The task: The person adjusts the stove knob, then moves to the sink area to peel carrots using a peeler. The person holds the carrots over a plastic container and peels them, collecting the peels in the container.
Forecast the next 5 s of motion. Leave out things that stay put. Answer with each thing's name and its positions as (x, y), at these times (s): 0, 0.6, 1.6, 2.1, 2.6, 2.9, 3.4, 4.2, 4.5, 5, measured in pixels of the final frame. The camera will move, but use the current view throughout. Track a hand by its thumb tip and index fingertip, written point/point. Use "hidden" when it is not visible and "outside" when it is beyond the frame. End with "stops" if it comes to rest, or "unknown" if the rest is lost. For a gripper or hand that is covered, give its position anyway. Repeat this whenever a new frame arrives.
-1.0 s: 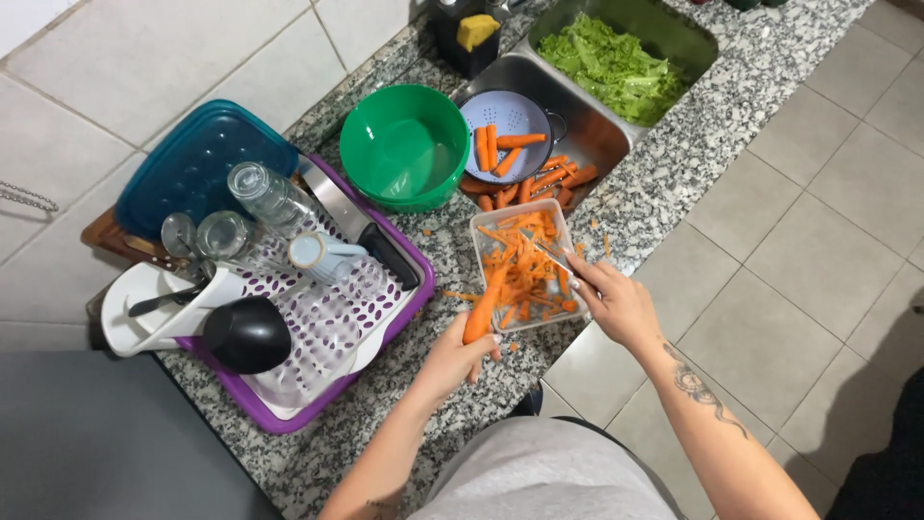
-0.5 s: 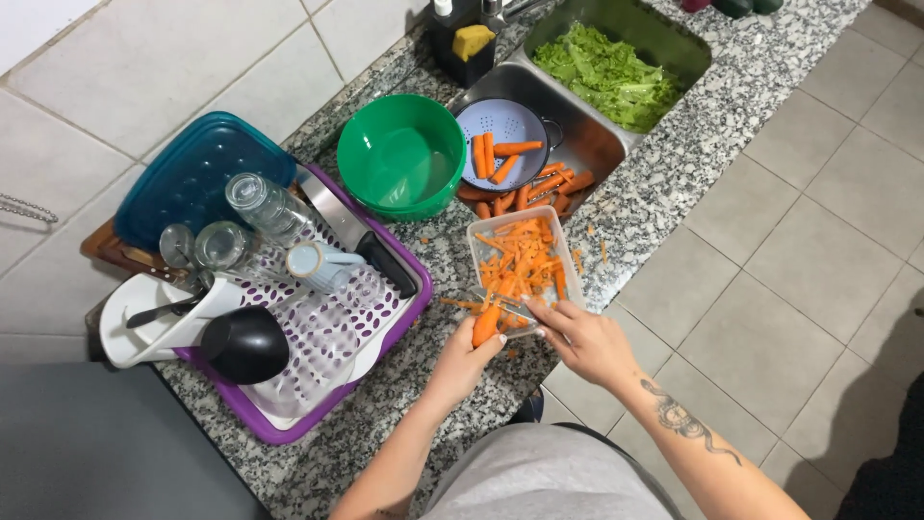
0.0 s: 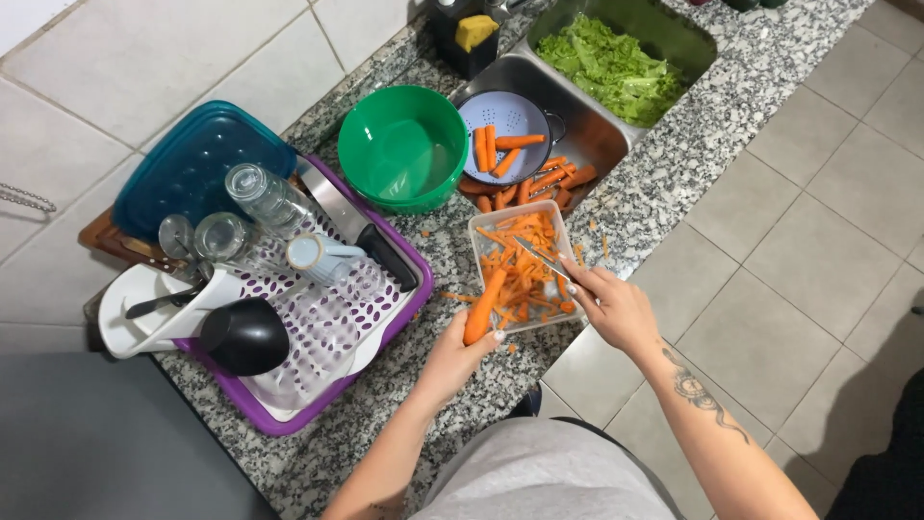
orange carrot: (484, 306) (495, 312) (489, 299) (504, 320) (507, 324) (505, 315) (482, 290) (499, 301) stops
small black-handled knife: (560, 272) (550, 308) (567, 264) (566, 288) (536, 287) (530, 292) (545, 307) (554, 278) (536, 305) (547, 292)
left hand: (501, 342)/(491, 332) (492, 339)/(489, 326) (484, 336)/(480, 320) (486, 324)/(505, 339) (492, 316)/(506, 347) (490, 308)/(503, 336) (487, 285)/(472, 271) (486, 311)/(501, 325) (485, 310)/(498, 322) (482, 310)/(504, 334)
right hand: (571, 291)/(562, 267) (551, 316)/(538, 288) (574, 285)/(567, 259) (566, 281)/(556, 276) (534, 293)/(530, 306) (525, 279)/(528, 313) (543, 276)/(526, 301) (563, 296)/(557, 272) (543, 319)/(532, 295) (554, 307)/(545, 283)

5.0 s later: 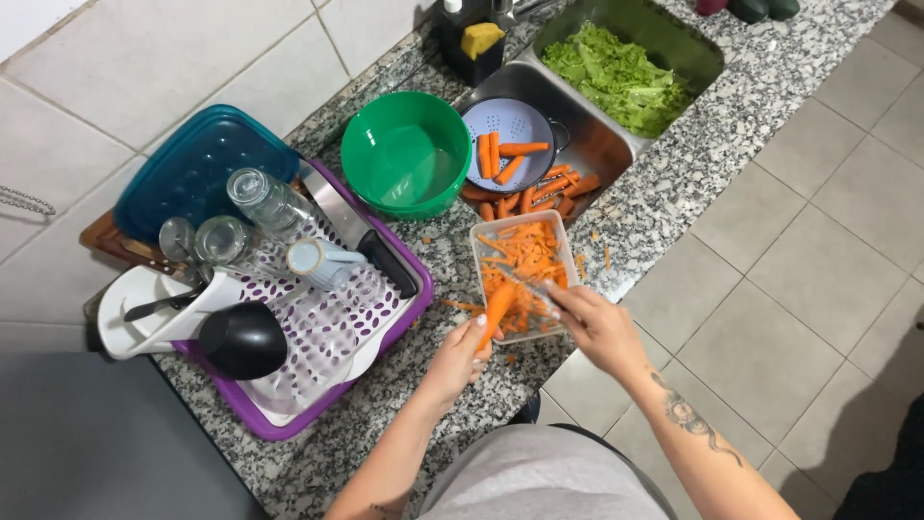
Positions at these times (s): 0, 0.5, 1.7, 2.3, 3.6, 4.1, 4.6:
orange carrot: (495, 311) (488, 314) (493, 311) (482, 333) (507, 313) (501, 313) (489, 325)
small black-handled knife: (549, 299) (536, 317) (555, 289) (527, 327) (561, 286) (571, 282) (526, 307)
right hand: (556, 315)/(547, 290) (544, 332)/(533, 308) (564, 302)/(555, 278) (538, 338)/(528, 312) (571, 304)/(558, 284) (575, 297)/(564, 281) (545, 322)/(528, 301)

